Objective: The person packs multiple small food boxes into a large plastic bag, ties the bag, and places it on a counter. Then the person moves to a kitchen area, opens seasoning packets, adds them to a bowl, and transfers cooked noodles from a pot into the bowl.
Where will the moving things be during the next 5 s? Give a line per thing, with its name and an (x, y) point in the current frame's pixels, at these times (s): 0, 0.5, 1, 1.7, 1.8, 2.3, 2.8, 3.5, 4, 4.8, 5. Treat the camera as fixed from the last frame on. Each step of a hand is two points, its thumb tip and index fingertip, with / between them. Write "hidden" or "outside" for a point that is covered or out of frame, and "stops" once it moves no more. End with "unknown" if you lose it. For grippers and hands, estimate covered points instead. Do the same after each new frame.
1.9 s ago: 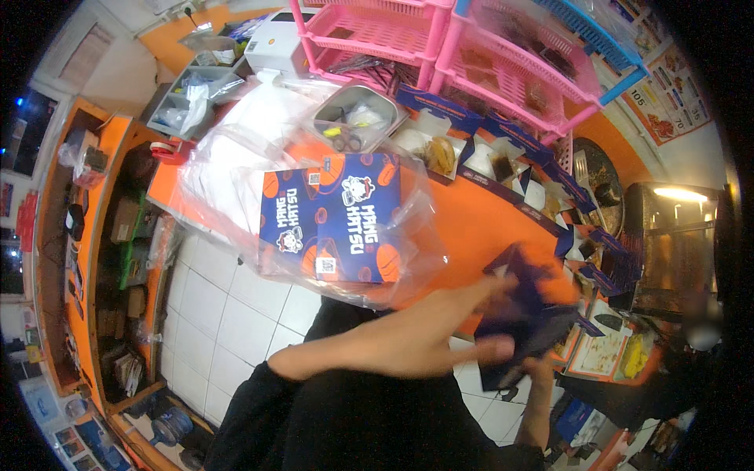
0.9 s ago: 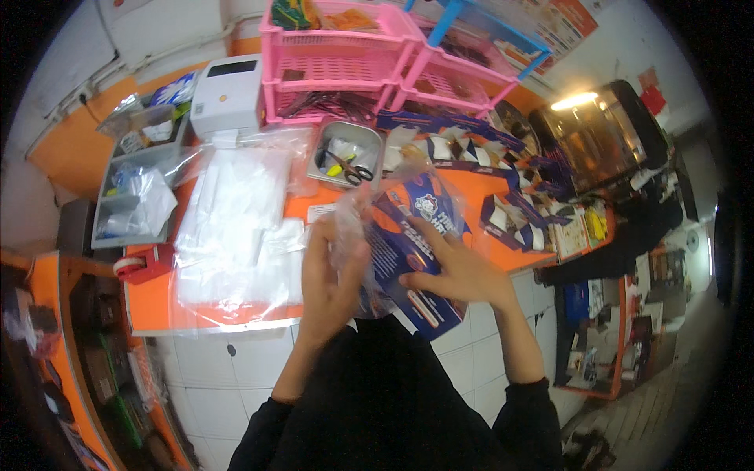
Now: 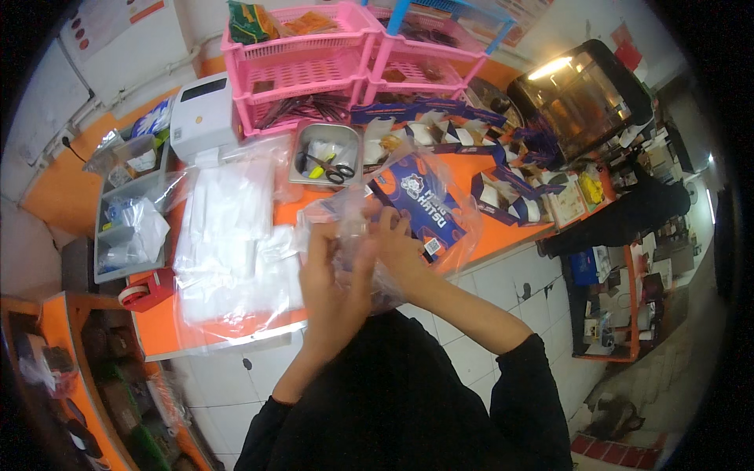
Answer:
clear plastic carrier bag: (389, 230) (391, 221) (406, 211) (388, 213) (384, 216) (370, 225) (389, 239) (393, 263) (376, 254) (390, 248) (390, 247)
blue and orange food box: (344, 253) (374, 245) (418, 212) (394, 217) (370, 227) (352, 237) (368, 238) (383, 221) (357, 225) (361, 233) (358, 232)
blue and orange food box: (422, 212) (426, 203) (457, 201) (436, 215) (432, 209) (412, 197) (429, 221) (429, 275) (423, 253) (431, 241) (431, 238)
left hand: (366, 242)/(356, 233) (317, 206)/(310, 209) (353, 169)/(338, 173) (413, 264)/(332, 147) (425, 255)/(368, 176) (401, 211)/(399, 196) (414, 215)/(416, 222) (429, 258)/(425, 237) (384, 252)/(392, 227) (394, 250)/(397, 233) (397, 248)/(397, 235)
right hand: (364, 242)/(371, 205) (475, 178)/(472, 167) (522, 149)/(508, 141) (437, 164)/(442, 141) (412, 188)/(422, 156) (362, 225)/(365, 209) (379, 157)/(386, 159) (325, 237)/(327, 244) (449, 214)/(440, 189) (329, 149)/(321, 152) (330, 158)/(325, 162)

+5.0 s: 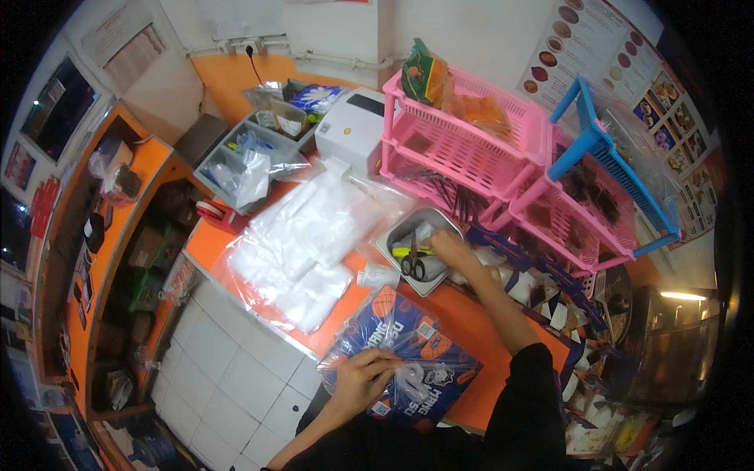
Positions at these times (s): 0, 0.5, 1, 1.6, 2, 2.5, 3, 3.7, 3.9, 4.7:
black-handled scissors: (413, 260) (419, 258) (398, 239) stops
thin red tie: hidden hidden hidden hidden hidden hidden (468, 293) (416, 366) (412, 363) (412, 356)
right hand: (435, 245)/(430, 245) (436, 255)/(429, 251) (435, 239)/(434, 231) (450, 239)/(451, 237) (431, 257)/(435, 255) (437, 247)/(438, 246) (472, 292)/(472, 289) (413, 373)/(411, 364) (415, 371)/(414, 363) (420, 355)/(419, 353)

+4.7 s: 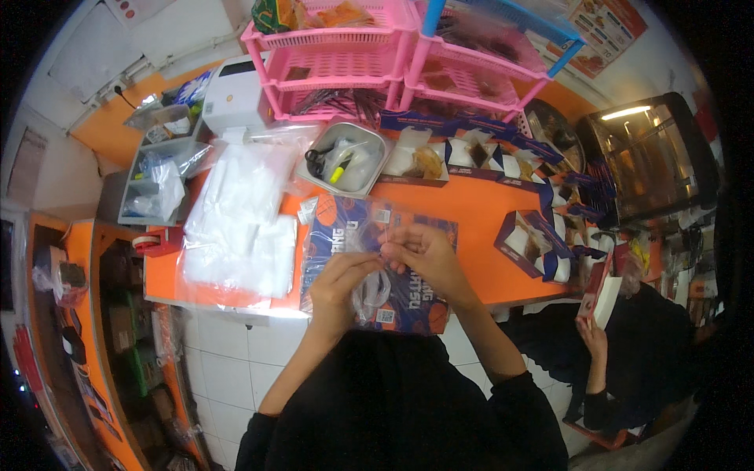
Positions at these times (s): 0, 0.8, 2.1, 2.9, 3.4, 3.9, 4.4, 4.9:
left hand: (369, 279)/(375, 264) (375, 283)/(378, 265) (379, 272)/(384, 251) (379, 274)/(379, 258) (378, 274)/(379, 259) (388, 277)/(381, 260) (374, 258)/(370, 236) (328, 309)/(343, 305)
right hand: (390, 243)/(388, 243) (393, 256)/(383, 252) (397, 235)/(394, 229) (393, 245)/(385, 237) (395, 248)/(388, 239) (389, 248)/(390, 244) (401, 259)/(397, 237) (394, 228)/(388, 224)

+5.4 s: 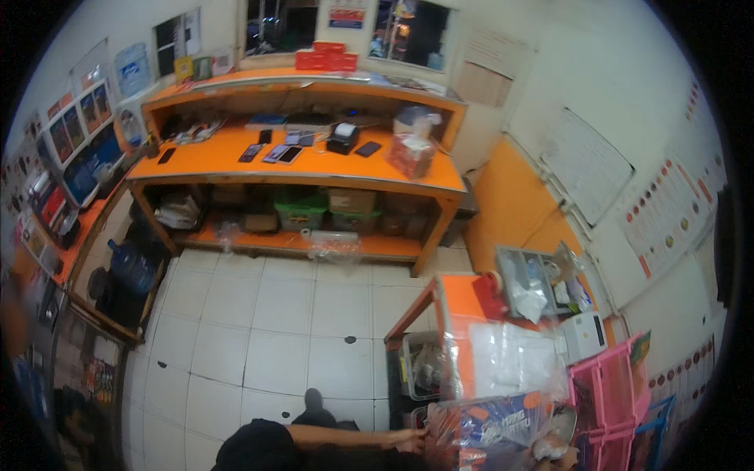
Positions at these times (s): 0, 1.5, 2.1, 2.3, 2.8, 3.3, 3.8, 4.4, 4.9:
clear plastic carrier bag: (485, 433) (199, 147) (182, 120) (182, 120) hidden hidden hidden hidden hidden
blue and orange food box: (491, 422) (202, 137) (186, 113) (186, 113) hidden hidden hidden hidden hidden
blue and orange food box: (483, 459) (193, 155) (175, 123) (175, 123) hidden hidden hidden hidden hidden
blue and orange food box: (560, 461) (560, 461) (560, 461) (560, 461) (560, 461) (560, 461) (560, 461) (555, 463) outside
left hand: (428, 430)/(435, 438) (189, 166)/(196, 172) (186, 93)/(191, 90) (210, 98)/(217, 92) (322, 220)/(345, 215) (440, 374)/(446, 383) (508, 426)/(512, 424) (497, 448)/(497, 446) outside/(513, 466)
right hand: (538, 429)/(535, 431) (198, 116)/(197, 119) (205, 121)/(220, 111) (226, 118)/(245, 115) (273, 293)/(291, 302) (362, 426)/(384, 426) outside outside outside

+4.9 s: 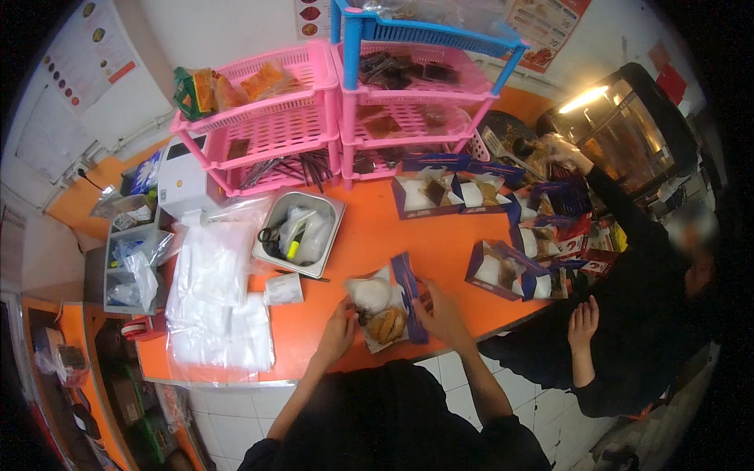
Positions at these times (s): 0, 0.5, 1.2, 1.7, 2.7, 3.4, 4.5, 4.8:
blue and orange food box: (384, 306) (394, 331) (382, 339) (381, 334) (309, 310) (308, 317) stops
blue and orange food box: (426, 190) (426, 190) (426, 190) (426, 190) (426, 239) (419, 323) (408, 330) (409, 332)
left hand: (357, 318)/(352, 297) (379, 383)/(395, 352) (339, 344)/(341, 323) (348, 303)/(343, 297) (335, 334)/(300, 307) (390, 302)/(401, 269) (385, 294)/(380, 285) (394, 316)/(398, 294)
right hand: (416, 303)/(426, 276) (432, 338)/(435, 308) (419, 376)/(405, 352) (413, 326)/(421, 307) (432, 283)/(437, 267) (399, 369)/(408, 335) (442, 344)/(441, 323) (435, 329)/(449, 317)

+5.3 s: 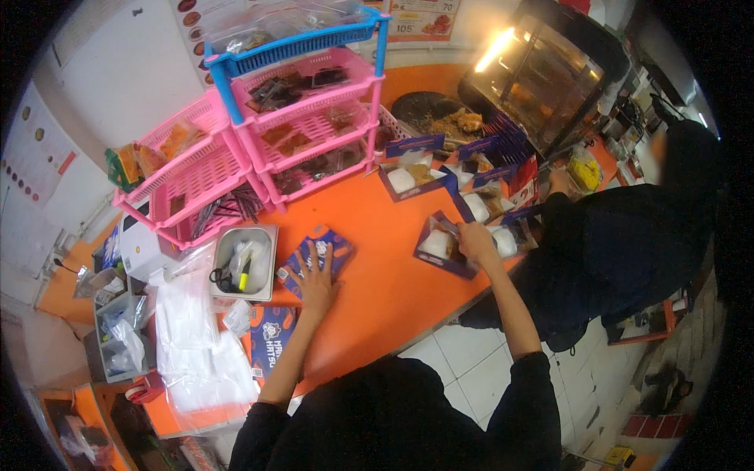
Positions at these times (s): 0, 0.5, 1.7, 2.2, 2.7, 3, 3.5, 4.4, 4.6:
blue and orange food box: (447, 246) (406, 299) (357, 307) (375, 285) hidden hidden hidden hidden hidden
left hand: (343, 285)/(332, 248) (398, 349)/(408, 315) (351, 331)/(352, 297) (446, 384)/(458, 361) (483, 374)/(478, 367) (580, 385)/(578, 382) (609, 388)/(607, 386) (651, 329)/(649, 329) (650, 317)/(648, 316)
right hand: (457, 240)/(460, 220) (450, 313)/(442, 286) (382, 301)/(391, 278) (441, 452)/(441, 449) (548, 465)/(551, 460) outside (594, 435)/(592, 435) (653, 347)/(650, 349) (667, 308)/(664, 308)

